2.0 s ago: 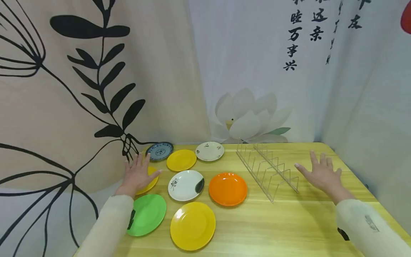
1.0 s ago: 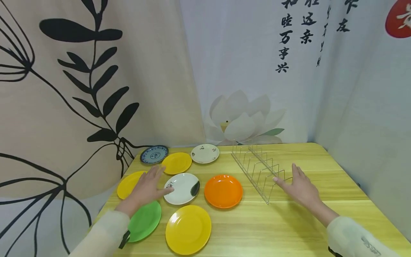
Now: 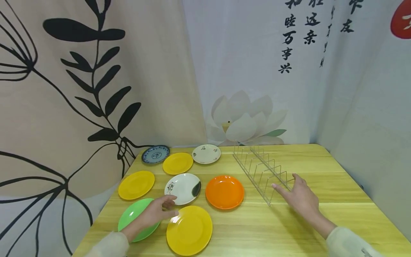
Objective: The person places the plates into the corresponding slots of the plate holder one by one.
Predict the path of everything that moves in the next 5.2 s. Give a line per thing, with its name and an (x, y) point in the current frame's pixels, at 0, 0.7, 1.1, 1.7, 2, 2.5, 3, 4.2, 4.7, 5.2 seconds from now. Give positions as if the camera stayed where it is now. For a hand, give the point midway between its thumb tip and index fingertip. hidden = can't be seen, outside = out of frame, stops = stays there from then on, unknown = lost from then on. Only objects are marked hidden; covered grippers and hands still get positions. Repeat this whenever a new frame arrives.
yellow plate: (189, 231) (190, 230) (190, 231) (190, 224) (194, 210) (217, 172) (236, 155) (273, 158) (282, 174) (281, 172)
wire plate rack: (264, 173) (263, 173) (262, 172) (260, 171) (258, 170) (257, 170) hidden (258, 172) (257, 171) (255, 169)
left hand: (174, 204) (176, 212) (177, 212) (175, 207) (176, 195) (197, 166) (217, 152) (256, 154) (265, 161) (265, 165)
right hand: (281, 179) (282, 179) (283, 175) (283, 172) stops

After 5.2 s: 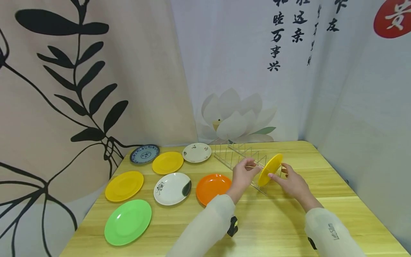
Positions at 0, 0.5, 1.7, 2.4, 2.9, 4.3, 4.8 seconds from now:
left hand: (255, 163) (258, 170) (215, 161) (161, 165) (132, 177) (111, 209) (114, 212)

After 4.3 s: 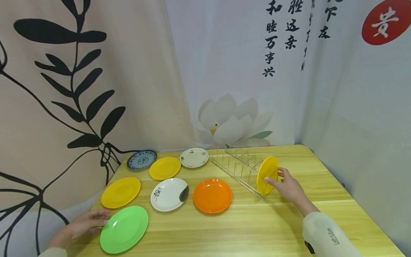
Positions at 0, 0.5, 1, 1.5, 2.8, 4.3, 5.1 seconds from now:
green plate: (125, 229) (123, 231) (123, 230) (125, 217) (183, 166) (236, 150) (252, 156)
left hand: (107, 215) (110, 218) (110, 217) (108, 210) (163, 164) (219, 150) (237, 157)

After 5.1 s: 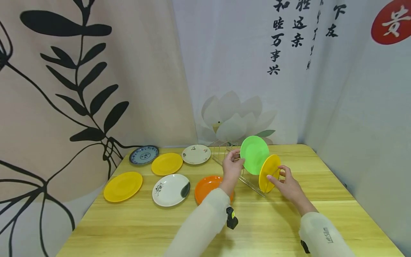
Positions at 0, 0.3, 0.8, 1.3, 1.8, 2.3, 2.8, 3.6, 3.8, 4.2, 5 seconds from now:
green plate: (254, 154) (259, 157) (257, 167) stops
left hand: (240, 155) (246, 159) (247, 168) (238, 166) (220, 161) (197, 157) (168, 159) (148, 178) (147, 181) (148, 186) (151, 189)

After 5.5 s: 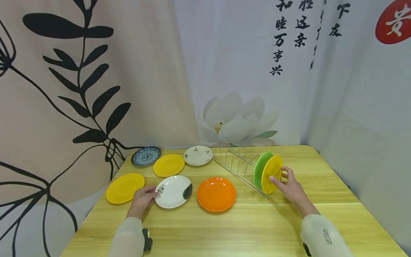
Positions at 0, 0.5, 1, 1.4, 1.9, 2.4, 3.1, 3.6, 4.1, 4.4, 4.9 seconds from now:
white plate with dark leaf pattern: (173, 191) (172, 192) (170, 188) (175, 179) (188, 166) (203, 158) (225, 151) (239, 147) (250, 152) (253, 157) (253, 163)
left hand: (153, 191) (153, 190) (150, 186) (155, 178) (169, 166) (185, 157) (208, 150) (223, 145) (237, 148) (241, 151) (235, 151)

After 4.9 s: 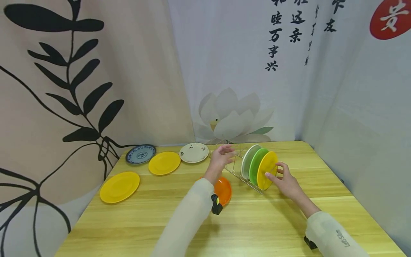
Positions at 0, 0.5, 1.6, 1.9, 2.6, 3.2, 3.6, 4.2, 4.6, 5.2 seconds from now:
orange plate: (222, 191) (222, 191) (222, 191) (222, 191) (212, 198) (213, 198) (214, 199) (214, 195) (213, 191) (214, 180)
left hand: (230, 149) (213, 155) (187, 181) (190, 184) (194, 186) (194, 188) (194, 187) (192, 185) (191, 180) (190, 168)

